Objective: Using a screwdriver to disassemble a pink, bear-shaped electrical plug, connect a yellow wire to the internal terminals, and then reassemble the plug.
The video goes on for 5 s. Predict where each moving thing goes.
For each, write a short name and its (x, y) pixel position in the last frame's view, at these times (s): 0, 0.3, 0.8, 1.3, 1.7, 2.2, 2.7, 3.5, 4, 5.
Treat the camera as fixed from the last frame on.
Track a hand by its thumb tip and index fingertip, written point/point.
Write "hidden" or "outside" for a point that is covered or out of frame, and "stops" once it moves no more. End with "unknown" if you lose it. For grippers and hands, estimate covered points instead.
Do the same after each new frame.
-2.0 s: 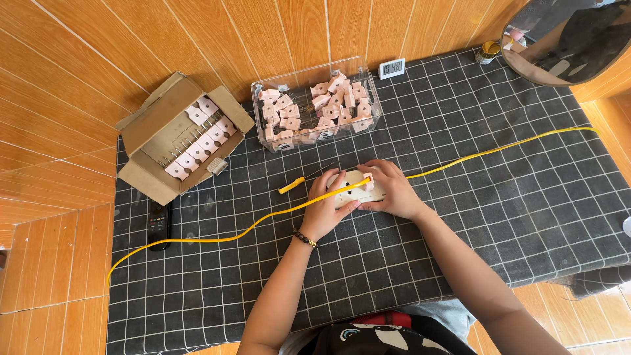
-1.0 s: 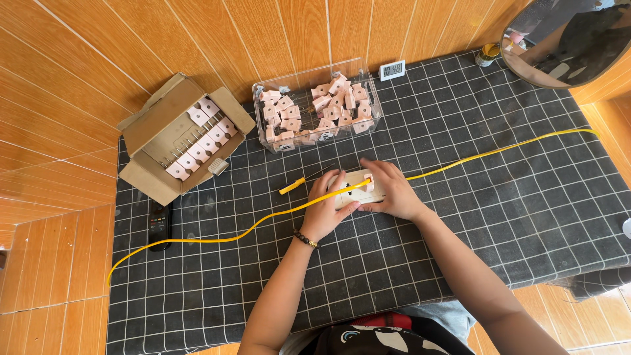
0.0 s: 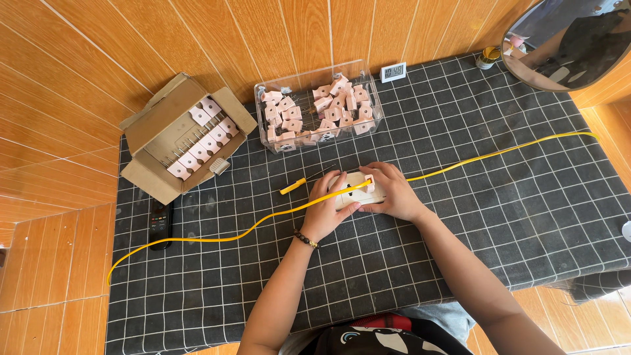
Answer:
white power socket box: (356, 189) (356, 189) (356, 189) (356, 189) (355, 189) (355, 191) (414, 143) (456, 141) stops
pink plug body: (370, 182) (370, 182) (370, 182) (370, 182) (370, 182) (368, 189) (358, 194) (352, 178) (373, 162) (372, 166)
loose yellow wire: (240, 237) (240, 237) (240, 237) (240, 237) (240, 237) (240, 238) (237, 255) (227, 228) (231, 212) (240, 227)
yellow-handled screwdriver: (300, 182) (300, 182) (300, 182) (300, 182) (300, 182) (300, 182) (300, 182) (300, 182) (304, 179) (335, 189)
left hand: (359, 204)/(345, 168) (358, 202)/(339, 165) (358, 203)/(338, 165) (358, 203)/(338, 165) (358, 202)/(338, 164) (368, 207)/(363, 175) (358, 203)/(357, 192) (333, 186)/(344, 181) (303, 183)/(307, 175) (334, 195)/(334, 185)
right hand: (359, 212)/(361, 168) (359, 212)/(362, 165) (359, 212)/(361, 165) (359, 212)/(362, 164) (359, 212)/(361, 164) (360, 212)/(360, 166) (400, 160)/(449, 132) (354, 168)/(346, 179) (383, 155)/(366, 149) (382, 160)/(363, 153)

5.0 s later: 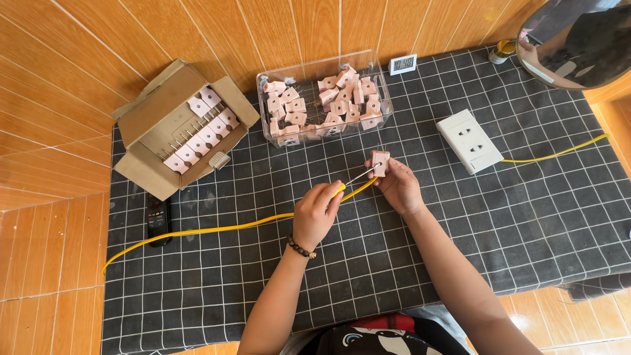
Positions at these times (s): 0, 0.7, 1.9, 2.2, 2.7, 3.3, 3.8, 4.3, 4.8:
yellow-handled screwdriver: (341, 187) (338, 184) (333, 183) stops
left hand: (340, 194)/(341, 183) (333, 189)/(339, 181) (330, 186)/(329, 172) (330, 185)/(329, 175) (329, 186)/(327, 170) (328, 185)/(327, 174) (324, 184)/(323, 170) (319, 181)/(327, 180) (329, 187)/(328, 172)
right hand: (391, 158)/(371, 150) (379, 167)/(376, 154) (373, 169)/(371, 155) stops

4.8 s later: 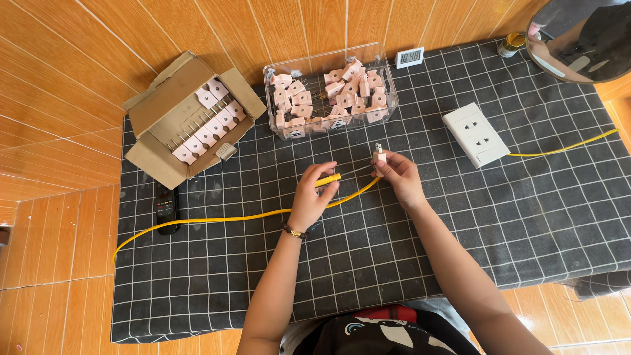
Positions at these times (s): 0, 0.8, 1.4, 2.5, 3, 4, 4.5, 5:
yellow-handled screwdriver: (335, 177) (335, 179) (334, 181) (333, 179) (331, 177) (324, 173) (331, 176) (351, 197)
left hand: (335, 181)/(334, 166) (335, 179)/(336, 170) (330, 176)/(334, 176) (328, 175)/(332, 174) (326, 174)/(331, 172) (324, 175)/(323, 169) (329, 175)/(330, 173) (351, 201)/(351, 193)
right hand: (376, 162)/(374, 152) (376, 162)/(374, 153) (375, 161)/(373, 152) (388, 155)/(376, 147) (386, 157)/(376, 149) (384, 159)/(376, 150) (384, 159)/(376, 150) (379, 159)/(379, 153)

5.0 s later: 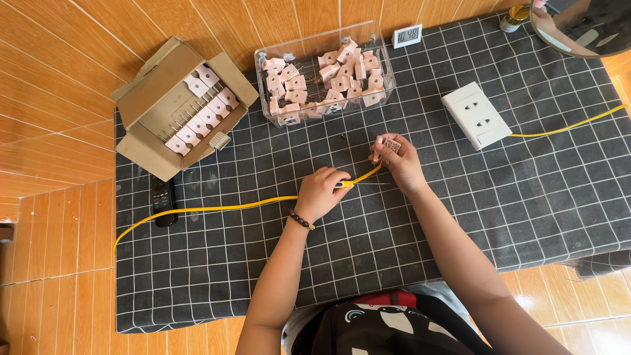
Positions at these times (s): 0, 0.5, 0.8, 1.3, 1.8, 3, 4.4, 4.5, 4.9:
pink plug body: (385, 147) (388, 146) (403, 139) (409, 130) stops
yellow-handled screwdriver: (348, 183) (349, 186) (351, 192) (351, 192) (352, 190) (351, 183) (338, 169) stops
left hand: (348, 187)/(349, 179) (349, 189)/(350, 182) (351, 193)/(353, 187) (351, 194)/(353, 188) (353, 193)/(355, 185) (351, 184)/(352, 178) (339, 172)/(339, 165) (338, 173)/(338, 165) (335, 168)/(341, 163)
right hand: (376, 143)/(377, 137) (382, 137)/(382, 130) (393, 129)/(397, 121) (396, 132)/(413, 119) (402, 135)/(413, 117) (381, 147)/(377, 135) (386, 145)/(382, 141) (386, 145)/(382, 141) (381, 147)/(379, 143)

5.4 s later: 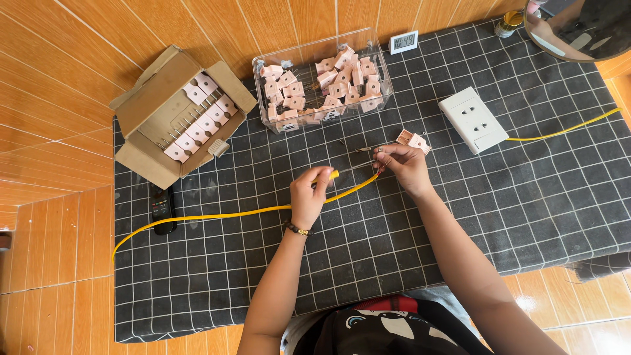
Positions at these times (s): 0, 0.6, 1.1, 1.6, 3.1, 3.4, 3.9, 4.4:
loose yellow wire: (246, 212) (247, 211) (247, 211) (246, 209) (237, 203) stops
yellow-handled screwdriver: (333, 175) (336, 173) (342, 182) (348, 189) (316, 169) (313, 168) (344, 183) (338, 183)
metal plug prong: (378, 161) (378, 160) (382, 159) (385, 160) (382, 145) (365, 157) (357, 181) (353, 181)
left hand: (328, 169)/(333, 169) (337, 175)/(338, 165) (346, 187)/(346, 175) (344, 190)/(347, 183) (315, 172)/(312, 167) (322, 167)/(318, 164) (344, 183)/(349, 176) (341, 181)/(344, 177)
right hand: (375, 153)/(374, 150) (377, 151)/(375, 148) (383, 148)/(378, 150) (383, 147)/(379, 152) (381, 148)/(376, 142) (368, 161)/(366, 154) (358, 173)/(358, 167) (392, 145)/(399, 135)

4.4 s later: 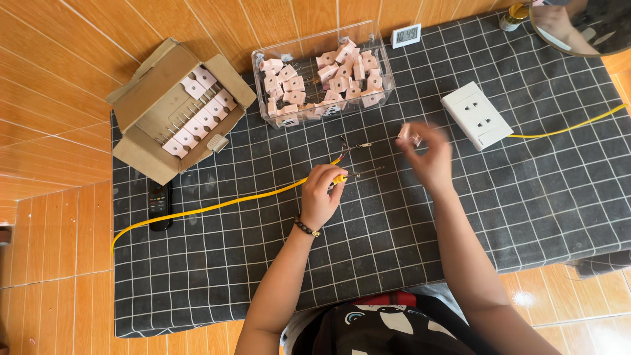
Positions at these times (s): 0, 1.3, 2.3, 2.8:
pink plug body: (405, 134) (361, 182) (388, 148) (389, 149)
metal plug prong: (355, 177) (355, 179) (380, 141) (380, 141)
right hand: (395, 141)/(402, 130) (355, 182)/(349, 184) (380, 149)/(378, 140) (381, 149)/(381, 137)

